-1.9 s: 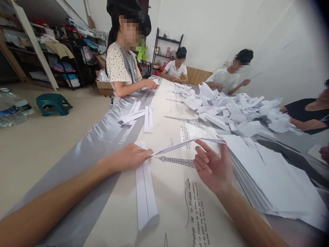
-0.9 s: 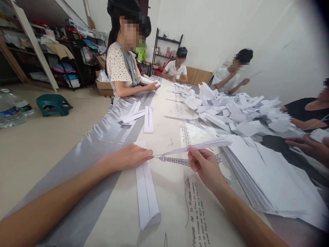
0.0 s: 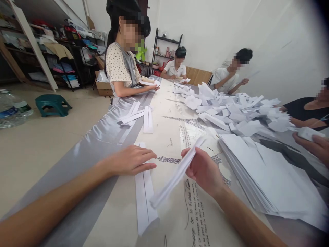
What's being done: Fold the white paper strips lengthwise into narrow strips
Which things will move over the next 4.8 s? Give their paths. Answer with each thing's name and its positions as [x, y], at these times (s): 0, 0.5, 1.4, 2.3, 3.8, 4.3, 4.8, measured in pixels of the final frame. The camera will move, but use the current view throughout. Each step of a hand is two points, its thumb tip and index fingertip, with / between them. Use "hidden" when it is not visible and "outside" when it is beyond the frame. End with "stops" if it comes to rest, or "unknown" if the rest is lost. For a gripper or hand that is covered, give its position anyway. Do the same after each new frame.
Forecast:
folded white paper strip: [180, 172] [182, 153] [181, 160] [171, 193] [173, 193] [179, 193] [182, 193]
left hand: [154, 164]/[155, 162] [158, 171]/[152, 171] [160, 170]/[155, 169] [158, 167]/[166, 158] [152, 163]/[169, 160] [158, 175]/[171, 170] [159, 168]/[166, 160]
right hand: [195, 147]/[183, 157] [186, 151]/[176, 155] [188, 150]/[185, 156] [172, 166]/[173, 172] [170, 169]/[170, 170] [173, 162]/[176, 165] [174, 164]/[174, 148]

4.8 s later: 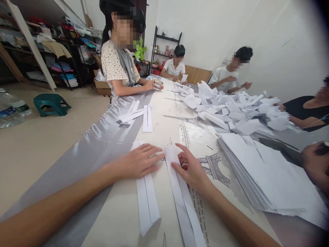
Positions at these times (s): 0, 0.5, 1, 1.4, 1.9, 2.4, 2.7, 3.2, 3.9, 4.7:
folded white paper strip: [181, 192] [182, 196] [173, 195] [173, 194] [172, 191] [170, 169] [171, 165] [171, 156] stops
folded white paper strip with bent end: [147, 187] [145, 187] [156, 189] [157, 188] [159, 185] [164, 160] [167, 153] [165, 150] stops
left hand: [158, 167]/[166, 159] [159, 162]/[156, 156] [162, 169]/[163, 156] [165, 171]/[166, 156] [165, 173]/[168, 152] [167, 154]/[170, 138] [168, 157]/[169, 137] [168, 154]/[166, 135] [167, 154]/[167, 136] [169, 147]/[170, 146]
right hand: [174, 163]/[174, 147] [171, 167]/[162, 156] [168, 164]/[161, 151] [168, 162]/[161, 150] [168, 160]/[160, 148] [169, 145]/[164, 136] [170, 142]/[164, 135] [170, 193]/[167, 182] unknown

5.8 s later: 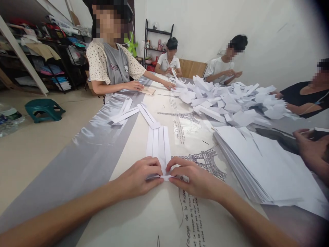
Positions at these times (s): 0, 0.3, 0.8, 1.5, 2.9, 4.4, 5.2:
folded white paper strip: [164, 151] [164, 151] [164, 151] [167, 149] [163, 150] [165, 145] [156, 139]
left hand: [162, 179]/[159, 182] [161, 176]/[157, 182] [161, 175]/[158, 179] [163, 180]/[167, 178] [172, 203]/[171, 179] [156, 158]/[161, 164] [130, 130]/[131, 125]
right hand: [173, 179]/[173, 185] [172, 175]/[180, 184] [174, 174]/[177, 174] [173, 173]/[175, 178] [178, 175]/[181, 180] [175, 167]/[174, 172] [191, 148]/[183, 147]

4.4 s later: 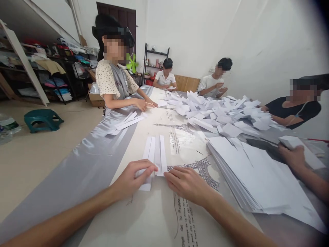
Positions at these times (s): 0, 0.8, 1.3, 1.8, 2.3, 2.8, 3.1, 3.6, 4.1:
folded white paper strip: [161, 155] [153, 150] [122, 128] stops
folded white paper strip with bent end: [148, 159] [148, 159] [148, 159] [148, 159] [146, 166] [149, 171] stops
white paper sheet: hidden hidden hidden hidden [180, 179] [176, 182] [178, 181] [170, 180] [171, 178]
left hand: [154, 168]/[158, 174] [130, 141]/[130, 137] [112, 135]/[114, 134] [120, 139]/[121, 135] [146, 170]/[152, 161] [149, 175]/[158, 165] [149, 175]/[160, 165] [150, 176]/[159, 166] [149, 176]/[153, 165]
right hand: [171, 177]/[170, 182] [185, 158]/[177, 157] [221, 155]/[224, 155] unknown

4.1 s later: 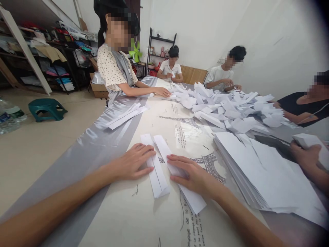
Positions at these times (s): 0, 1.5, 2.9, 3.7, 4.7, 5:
folded white paper strip with bent end: [154, 165] [151, 175] [150, 177] [153, 184] [152, 181] [152, 179]
white paper sheet: [176, 172] [164, 159] [166, 158] [169, 160] [167, 162] [164, 161]
left hand: [153, 169]/[158, 157] [154, 163]/[156, 155] [149, 156]/[153, 156] [155, 171]/[153, 156] [153, 165]/[152, 158] [149, 154]/[149, 153]
right hand: [173, 178]/[166, 162] [173, 169]/[167, 164] [185, 163]/[167, 156] [188, 159]/[178, 159] [184, 163]/[180, 163] [185, 164]/[181, 164]

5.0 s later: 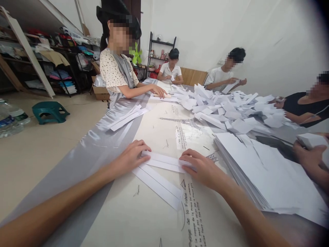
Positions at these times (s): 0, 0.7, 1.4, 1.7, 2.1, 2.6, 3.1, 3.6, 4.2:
folded white paper strip with bent end: [153, 180] [153, 180] [153, 180] [153, 180] [153, 180] [153, 180] [153, 180] [157, 191] [162, 211]
white paper sheet: [166, 162] [167, 164] [169, 164] [171, 167] [168, 163] [170, 164] [170, 164] [173, 166] [167, 162]
left hand: [150, 155]/[150, 154] [152, 156]/[154, 158] [149, 149]/[151, 150] [148, 148]/[147, 152] [146, 149]/[146, 153] [142, 153]/[149, 156] [141, 153]/[149, 155] [153, 163]/[162, 162] [162, 181]/[164, 161]
right hand: [186, 165]/[182, 165] [183, 162]/[181, 167] [183, 163]/[180, 167] [184, 166]/[180, 163] [191, 168]/[186, 170] [195, 168]/[193, 174] [205, 176]/[196, 176] [195, 166]/[189, 164] [186, 181]/[172, 161]

